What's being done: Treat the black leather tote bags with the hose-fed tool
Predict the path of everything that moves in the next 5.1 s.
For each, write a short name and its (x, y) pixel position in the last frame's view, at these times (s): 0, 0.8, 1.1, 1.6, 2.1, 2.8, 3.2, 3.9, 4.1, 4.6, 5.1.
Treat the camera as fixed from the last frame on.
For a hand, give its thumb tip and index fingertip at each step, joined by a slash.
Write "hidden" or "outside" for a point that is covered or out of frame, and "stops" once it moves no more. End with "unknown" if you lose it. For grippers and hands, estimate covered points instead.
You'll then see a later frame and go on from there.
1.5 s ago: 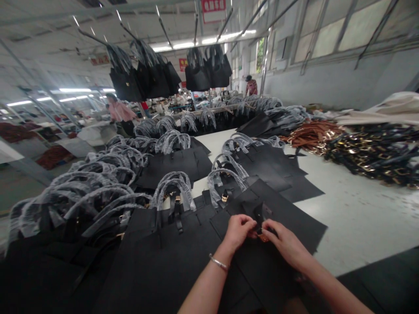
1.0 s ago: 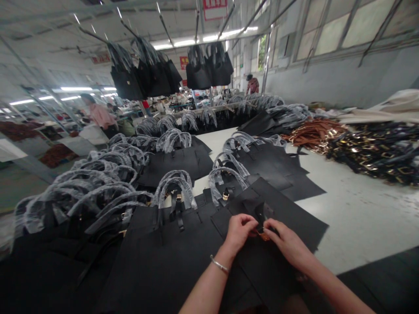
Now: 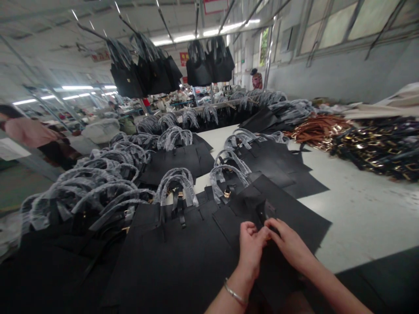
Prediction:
black hose-fed handheld tool: (275, 222) (273, 225) (285, 236) (284, 246) (282, 227) (260, 207) (256, 204) (257, 224) (246, 209) (280, 209) (284, 186)
black leather tote bag with gold-clasp strap: (275, 249) (276, 253) (276, 253) (275, 253) (272, 249) (256, 235) stops
left hand: (264, 225)/(254, 225) (261, 230)/(255, 230) (258, 230)/(257, 228) (258, 229)/(260, 228) (228, 201)/(228, 197) (244, 219)/(236, 195) (245, 219)/(232, 196) (256, 251)/(256, 249) (254, 254)/(256, 252) (269, 238)/(262, 217) (271, 240)/(264, 219)
right hand: (267, 229)/(264, 231) (264, 235)/(258, 226) (282, 245)/(278, 221) (280, 251)/(271, 229) (274, 228)/(271, 214) (248, 205)/(248, 201) (247, 202)/(246, 199) (242, 221)/(242, 215) (237, 207)/(237, 198) (266, 203)/(267, 199) (271, 182)/(271, 177)

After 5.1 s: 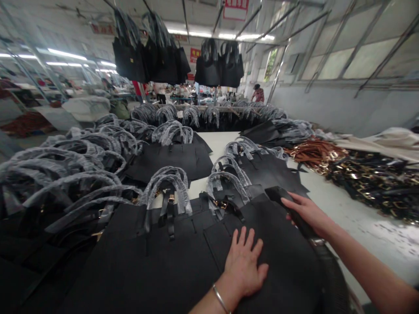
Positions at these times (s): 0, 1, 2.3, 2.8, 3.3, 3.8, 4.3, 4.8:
black hose-fed handheld tool: (291, 208) (398, 312) hidden hidden (351, 282) (305, 263) (292, 248) (299, 272)
black leather tote bag with gold-clasp strap: (265, 257) (265, 257) (276, 227) (351, 250) (290, 309) (288, 312) stops
left hand: (274, 269)/(265, 241) (270, 274)/(265, 246) (252, 212)/(245, 210) (276, 170)/(273, 183) (223, 232)/(220, 227) (283, 308)/(275, 276) (283, 308)/(276, 276) (280, 309)/(278, 296)
right hand: (278, 201)/(276, 195) (372, 286)/(358, 272) unknown

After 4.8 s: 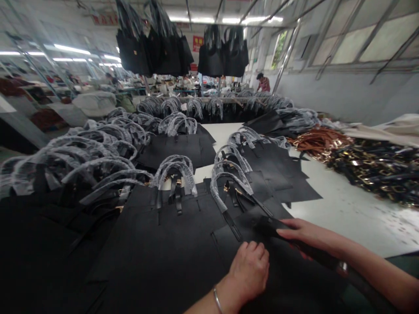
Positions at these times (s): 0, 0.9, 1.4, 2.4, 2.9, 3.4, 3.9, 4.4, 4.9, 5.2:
black hose-fed handheld tool: (288, 236) (271, 239) (265, 232) (299, 215) (296, 209) (281, 235) (253, 251) (253, 252) (251, 255) (236, 246)
black leather tote bag with gold-clasp strap: (275, 270) (275, 270) (275, 270) (275, 270) (275, 270) (273, 262) (272, 262) (269, 264) stops
left hand: (270, 264)/(270, 257) (271, 278)/(268, 275) (271, 279)/(268, 276) (279, 273)/(273, 244) (278, 272)/(273, 244) (224, 230)/(228, 226) (220, 241)/(220, 238) (213, 218)/(212, 224) (228, 269)/(232, 266) (228, 270)/(231, 266)
right hand: (275, 229)/(276, 232) (260, 235)/(258, 232) (253, 236)/(251, 233) (285, 201)/(289, 209) (284, 197)/(285, 201) (275, 237)/(274, 220) (248, 259)/(244, 235) (248, 259)/(244, 234) (245, 262)/(238, 240) (226, 245)/(224, 232)

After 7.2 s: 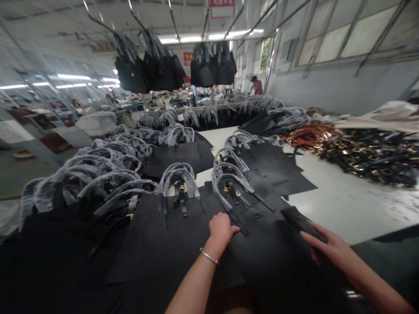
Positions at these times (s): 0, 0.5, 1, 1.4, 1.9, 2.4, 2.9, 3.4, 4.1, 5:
black hose-fed handheld tool: (308, 232) (308, 236) (309, 239) (296, 232) (297, 224) (290, 220) (280, 218) (268, 215) (310, 217) (323, 212)
black leather tote bag with gold-clasp strap: (278, 257) (244, 242) (165, 248) (169, 236) stops
black leather tote bag with gold-clasp strap: hidden (279, 216) (279, 216) (251, 232) (279, 246) (282, 248) stops
left hand: (238, 230)/(230, 226) (198, 191)/(199, 197) (186, 183)/(180, 185) (249, 224)/(242, 205) (289, 242)/(277, 221) (284, 245)/(279, 232) (286, 256)/(283, 243) (281, 254)/(283, 254) (290, 254)/(286, 236) (287, 248)/(283, 233)

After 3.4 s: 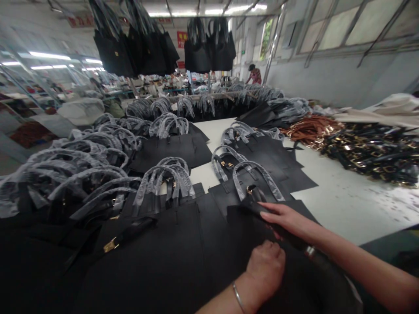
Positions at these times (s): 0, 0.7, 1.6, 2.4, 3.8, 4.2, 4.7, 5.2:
black hose-fed handheld tool: (270, 218) (315, 220) (329, 215) (318, 205) (299, 226) (311, 251) (311, 258) (321, 263)
black leather tote bag with gold-clasp strap: (285, 257) (285, 257) (285, 257) (285, 257) (283, 244) (287, 260) (289, 265) (292, 267)
left hand: (281, 259)/(283, 258) (291, 260)/(287, 240) (287, 253)/(283, 236) (287, 253)/(284, 236) (262, 223)/(255, 225) (277, 239)/(270, 234) (279, 242)/(276, 239) (287, 246)/(281, 240)
right hand: (260, 213)/(255, 204) (296, 203)/(297, 210) (309, 198)/(307, 204) (305, 187)/(302, 189) (293, 225)/(292, 212) (313, 254)/(297, 233) (305, 256)/(290, 234) (319, 259)/(301, 240)

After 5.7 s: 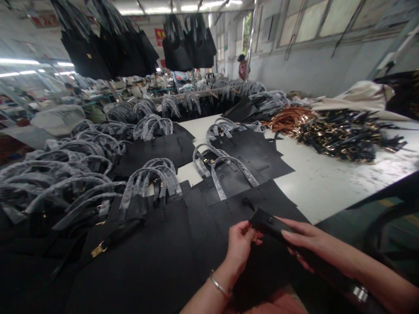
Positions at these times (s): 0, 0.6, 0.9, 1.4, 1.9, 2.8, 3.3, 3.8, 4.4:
black hose-fed handheld tool: (287, 235) (296, 239) (288, 244) (290, 248) (296, 247) (315, 222) (303, 220) (290, 219) (235, 204)
black leather tote bag with gold-clasp strap: (263, 242) (267, 246) (267, 248) (266, 248) (266, 247) (275, 236) (281, 199) (220, 239) (227, 241)
left hand: (264, 227)/(262, 226) (266, 235)/(260, 226) (265, 243)/(265, 229) (264, 243)/(267, 232) (266, 241)/(267, 232) (252, 204)/(247, 196) (242, 191)/(232, 191) (166, 199)/(165, 198) (231, 227)/(225, 210)
right hand: (279, 229)/(269, 216) (296, 241)/(287, 223) (283, 240)/(275, 225) (285, 249)/(275, 233) (291, 247)/(280, 231) (322, 225)/(317, 216) unknown

